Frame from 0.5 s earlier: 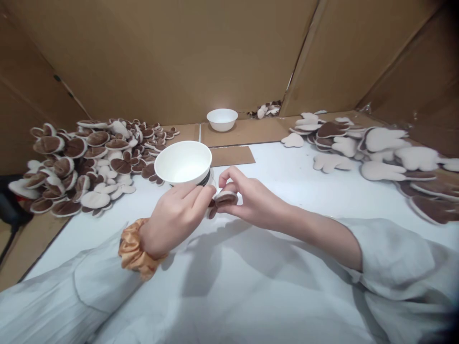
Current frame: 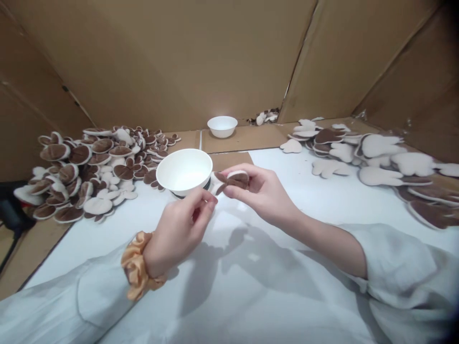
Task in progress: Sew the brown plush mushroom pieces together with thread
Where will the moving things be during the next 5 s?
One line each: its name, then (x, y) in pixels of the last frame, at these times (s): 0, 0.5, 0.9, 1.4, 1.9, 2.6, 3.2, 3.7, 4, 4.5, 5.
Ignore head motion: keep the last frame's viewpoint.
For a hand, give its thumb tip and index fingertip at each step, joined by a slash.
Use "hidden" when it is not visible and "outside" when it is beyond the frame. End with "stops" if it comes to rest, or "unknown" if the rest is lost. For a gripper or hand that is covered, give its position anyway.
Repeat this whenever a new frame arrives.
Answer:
brown and white plush piece: (234, 180) (224, 205) (223, 197) (240, 179) (242, 178) (246, 174) (233, 182) (241, 177) (242, 169) stops
left hand: (210, 203)/(211, 206) (207, 203)/(215, 207) (217, 198)/(215, 205) (220, 204)/(222, 205) (227, 190)/(230, 192) (215, 194)/(223, 200) (213, 192)/(221, 199) (212, 196)/(220, 204) (212, 197)/(220, 205) (216, 195)/(226, 196) (224, 195)/(232, 198)
right hand: (224, 191)/(219, 180) (221, 212)/(216, 204) (220, 208)/(212, 196) (228, 181)/(237, 180) (230, 179)/(239, 178) (237, 171)/(247, 179) (233, 180)/(228, 171) (233, 177)/(232, 177) (235, 174)/(237, 165) (238, 178)/(233, 168) (240, 174)/(237, 169)

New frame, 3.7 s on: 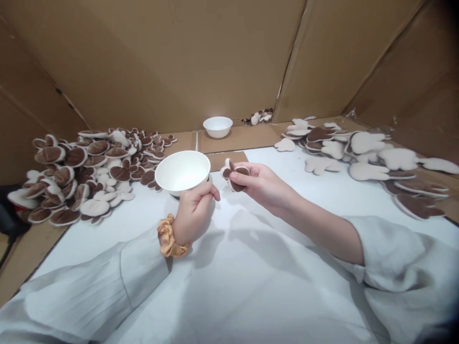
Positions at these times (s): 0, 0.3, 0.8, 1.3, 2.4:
brown and white plush piece: (236, 176) (237, 168) (234, 169) (234, 168) (223, 183)
left hand: (208, 195)/(217, 203) (208, 196)/(217, 203) (213, 194)/(223, 195) (220, 194)/(229, 197) (224, 193)/(218, 178)
right hand: (229, 176)/(227, 175) (231, 173)/(232, 164) (233, 177)/(228, 167) (235, 173)/(232, 168) (226, 191)/(228, 189)

